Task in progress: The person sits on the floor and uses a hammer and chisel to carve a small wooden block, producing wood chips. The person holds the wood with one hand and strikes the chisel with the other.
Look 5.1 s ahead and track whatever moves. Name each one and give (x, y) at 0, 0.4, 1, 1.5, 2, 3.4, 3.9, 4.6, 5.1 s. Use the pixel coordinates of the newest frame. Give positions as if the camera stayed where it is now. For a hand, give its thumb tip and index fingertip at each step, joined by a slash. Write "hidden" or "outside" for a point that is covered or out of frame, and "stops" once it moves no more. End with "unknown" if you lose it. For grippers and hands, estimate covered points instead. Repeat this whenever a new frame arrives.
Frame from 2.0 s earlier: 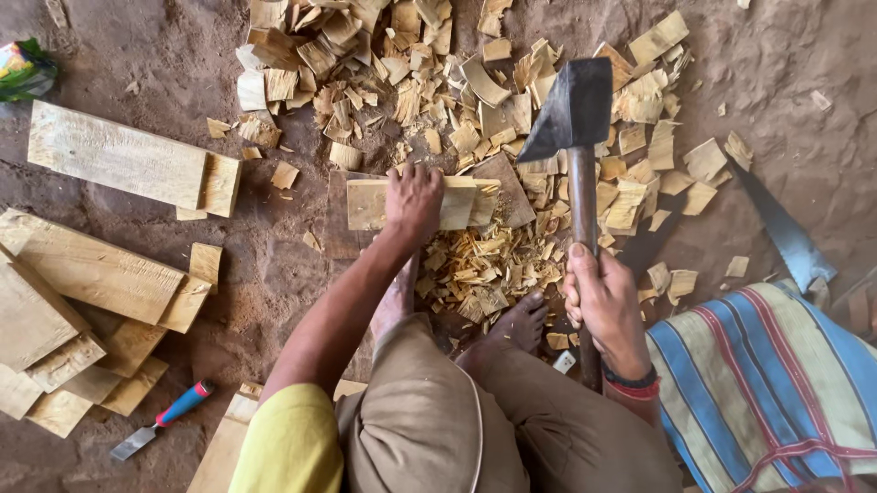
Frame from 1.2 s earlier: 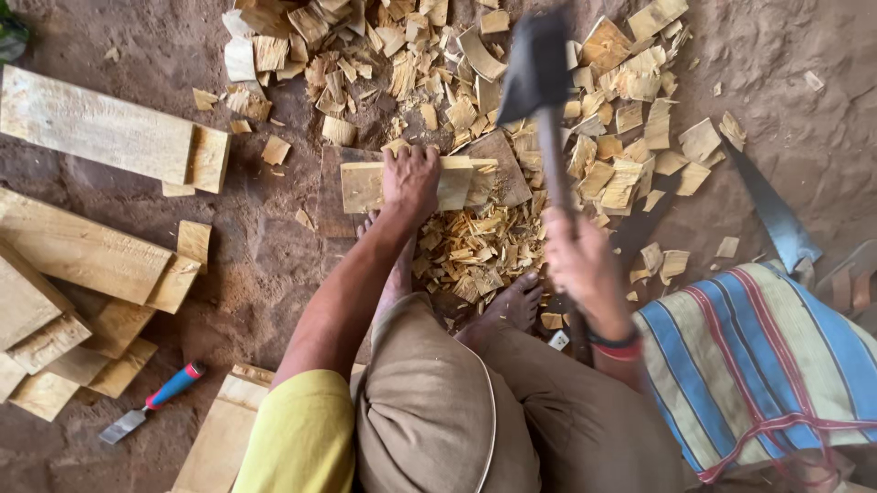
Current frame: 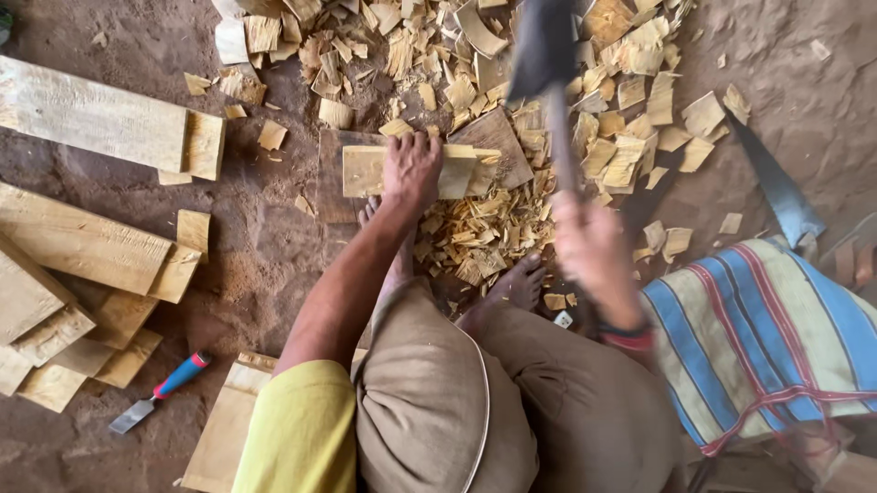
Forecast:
adze with dark metal head and wooden handle: (563, 137) (587, 121) (545, 165) (527, 148) (532, 146) (525, 166) (521, 172) (514, 192) (514, 190)
small notched wooden board: (418, 171) (408, 160) (420, 160) (415, 162) (417, 165) (414, 158) (416, 171) (427, 149) (411, 147)
left hand: (418, 172)/(433, 141) (412, 172)/(419, 131) (421, 162)/(428, 123) (419, 165)/(430, 130) (416, 176)/(428, 131) (445, 173)/(434, 125) (457, 152)/(461, 131) (463, 151)/(460, 126) (428, 159)/(424, 127)
right hand: (561, 204)/(556, 224) (581, 200)/(573, 218) (552, 210)/(548, 229) (529, 185)/(530, 209) (542, 187)/(541, 211) (518, 189)/(515, 216) (511, 196)/(510, 224) (505, 223)/(499, 243) (507, 224)/(503, 235)

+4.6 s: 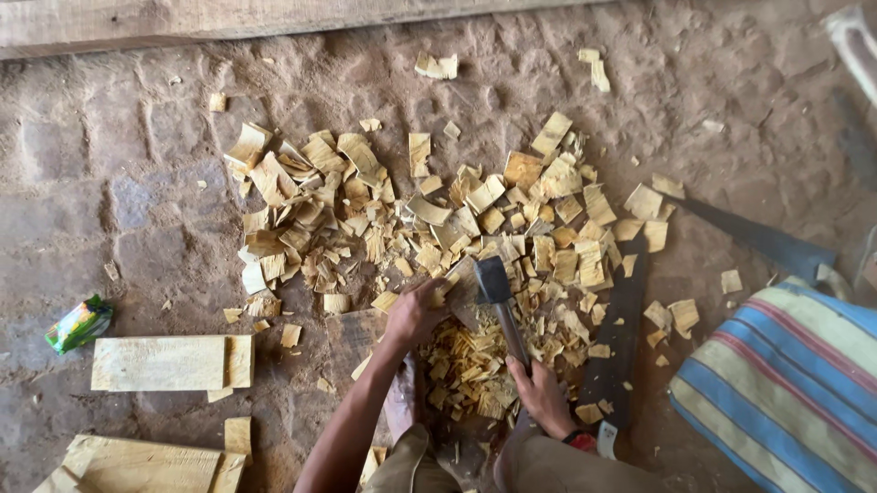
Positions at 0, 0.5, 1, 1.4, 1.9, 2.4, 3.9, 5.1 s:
adze with dark metal head and wooden handle: (508, 326) (510, 322) (508, 310) (500, 304) (493, 302) (491, 304) (482, 310) (526, 263)
small notched wooden board: (418, 312) (407, 313) (409, 318) (409, 321) (437, 303) (429, 303) (435, 299) (408, 327)
left hand: (450, 304)/(442, 284) (424, 319)/(414, 292) (418, 336)/(420, 290) (422, 340)/(423, 288) (429, 317)/(424, 276) (434, 327)/(418, 283) (448, 308)/(425, 293) (435, 340)/(414, 325)
right hand: (509, 358)/(512, 378) (514, 358)/(516, 368) (514, 347)/(518, 356) (508, 340)/(513, 348) (501, 339)/(505, 344) (498, 346)/(503, 355) (491, 361)/(501, 365) (535, 317)/(535, 328)

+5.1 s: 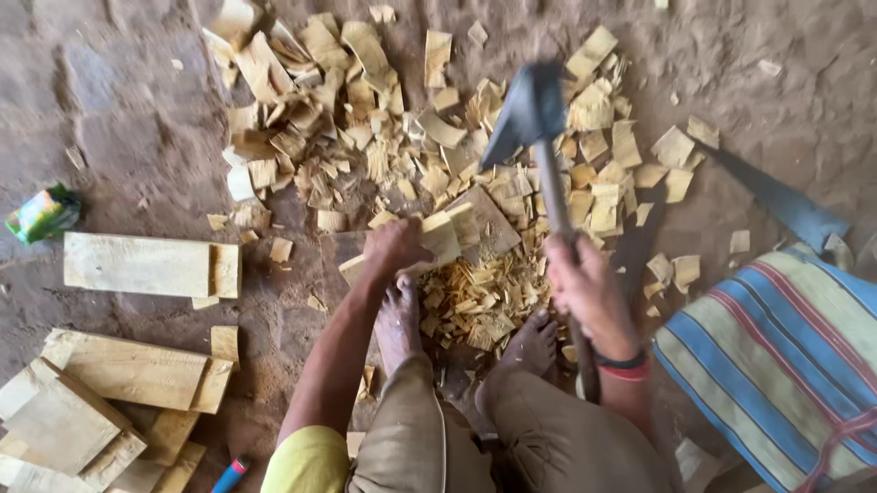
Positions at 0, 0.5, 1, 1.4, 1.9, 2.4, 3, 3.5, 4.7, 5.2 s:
adze with dark metal head and wooden handle: (552, 189) (530, 207) (506, 220) (524, 177) (496, 240) (513, 239) (537, 211) (520, 206) (548, 199) (532, 205)
left hand: (435, 262)/(414, 245) (433, 259)/(412, 240) (433, 255)/(414, 236) (430, 259)/(413, 237) (431, 259)/(417, 219) (431, 251)/(419, 209) (413, 252)/(414, 230) (415, 256)/(414, 229) (416, 265)/(411, 231) (413, 267)/(411, 236)
right hand: (553, 248)/(550, 260) (534, 257)/(530, 269) (508, 267)/(511, 279) (534, 241)/(530, 254) (497, 274)/(500, 286) (513, 275)/(516, 288) (544, 264)/(538, 274) (529, 255)/(530, 267) (549, 253)/(549, 266) (539, 258)/(537, 267)

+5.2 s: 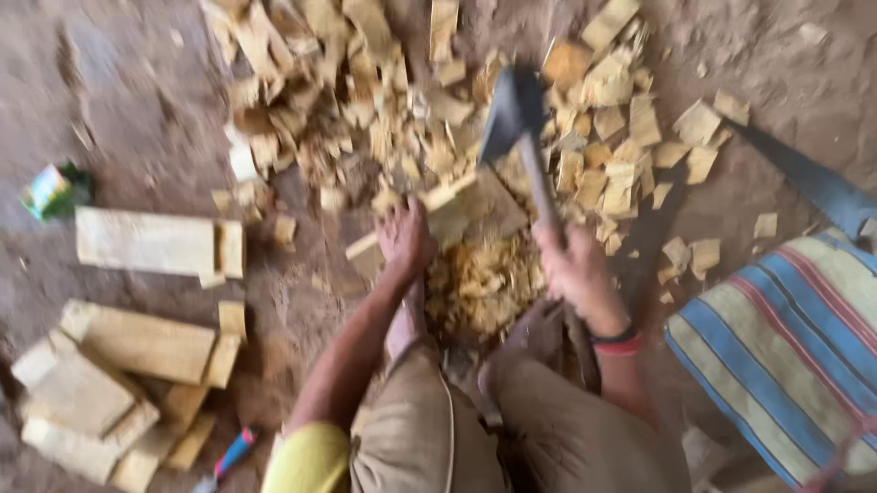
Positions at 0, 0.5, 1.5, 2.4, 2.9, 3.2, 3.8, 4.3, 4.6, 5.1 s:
adze with dark metal head and wooden handle: (537, 175) (506, 184) (494, 189) (534, 162) (513, 162) (515, 149) (487, 166) (505, 151) (508, 216) (514, 215)
left hand: (414, 242)/(412, 210) (412, 239)/(411, 206) (414, 241)/(406, 199) (409, 240)/(409, 207) (414, 232)/(408, 198) (414, 233)/(408, 201) (410, 230)/(410, 202) (412, 232)/(410, 202) (414, 232)/(409, 197) (412, 222)/(419, 200)
right hand: (543, 233)/(541, 243) (512, 237)/(514, 249) (509, 231)/(514, 252) (540, 219)/(542, 233) (520, 219)/(524, 223) (519, 205)/(524, 219) (499, 209)/(504, 227) (510, 203)/(518, 215) (520, 261)/(529, 273) (521, 256)/(525, 267)

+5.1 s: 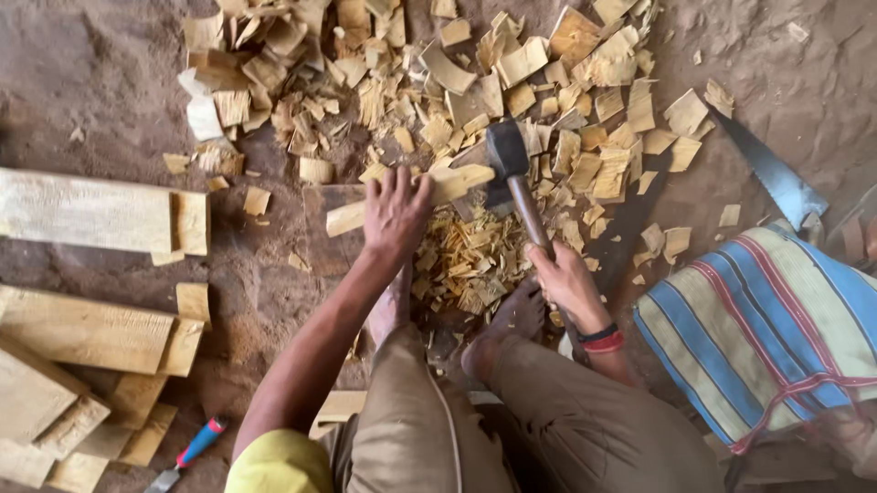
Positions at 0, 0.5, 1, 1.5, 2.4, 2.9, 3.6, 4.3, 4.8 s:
adze with dark metal head and wooden handle: (525, 205) (520, 210) (517, 205) (515, 208) (518, 234) (521, 214) (541, 173) (580, 155) (538, 173)
small notched wooden board: (410, 199) (409, 213) (412, 184) (370, 183) (402, 202) (413, 194) (420, 199) stops
left hand: (412, 206)/(420, 182) (412, 229)/(423, 192) (429, 215)/(401, 149) (360, 182)/(369, 186) (422, 207)/(409, 180) (422, 218)/(418, 181) (426, 218)/(414, 180) (417, 226)/(413, 185) (414, 221)/(413, 180)
right hand: (532, 249)/(533, 260) (525, 252)/(531, 270) (522, 248)/(527, 268) (520, 248)/(524, 265) (518, 270)/(526, 281) (532, 264)/(530, 274) (540, 227)/(534, 239) (579, 214)/(567, 226) (537, 221)/(539, 237)

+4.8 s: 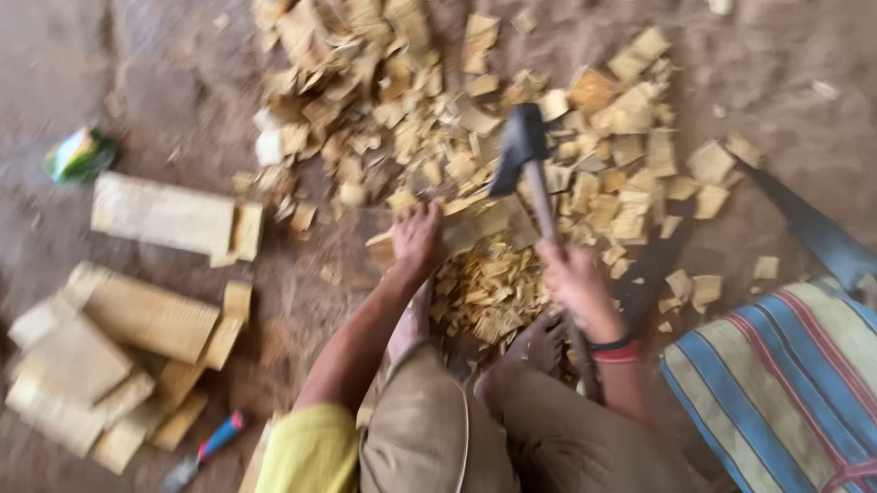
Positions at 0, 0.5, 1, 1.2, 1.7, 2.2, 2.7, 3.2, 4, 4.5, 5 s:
adze with dark metal head and wooden handle: (540, 199) (548, 191) (648, 172) (519, 214) (526, 208) (529, 230) (533, 226) (530, 211) (508, 218) (514, 202) (573, 174)
left hand: (432, 245)/(434, 207) (436, 250)/(436, 212) (443, 252)/(436, 218) (434, 239)/(434, 209) (427, 233)/(434, 196) (425, 230)/(438, 196) (424, 225)/(440, 194) (428, 229)/(438, 200) (427, 233)/(431, 203) (424, 223)/(430, 199) (436, 235)/(433, 204)
right hand: (538, 243)/(540, 259) (551, 245)/(550, 266) (626, 237)/(617, 260) (524, 250)/(535, 271) (525, 260)/(525, 277) (520, 263)/(519, 281) (527, 265)/(519, 276) (533, 252)/(530, 263) (519, 261)/(523, 267) (526, 251)/(522, 255) (571, 246)/(563, 257)

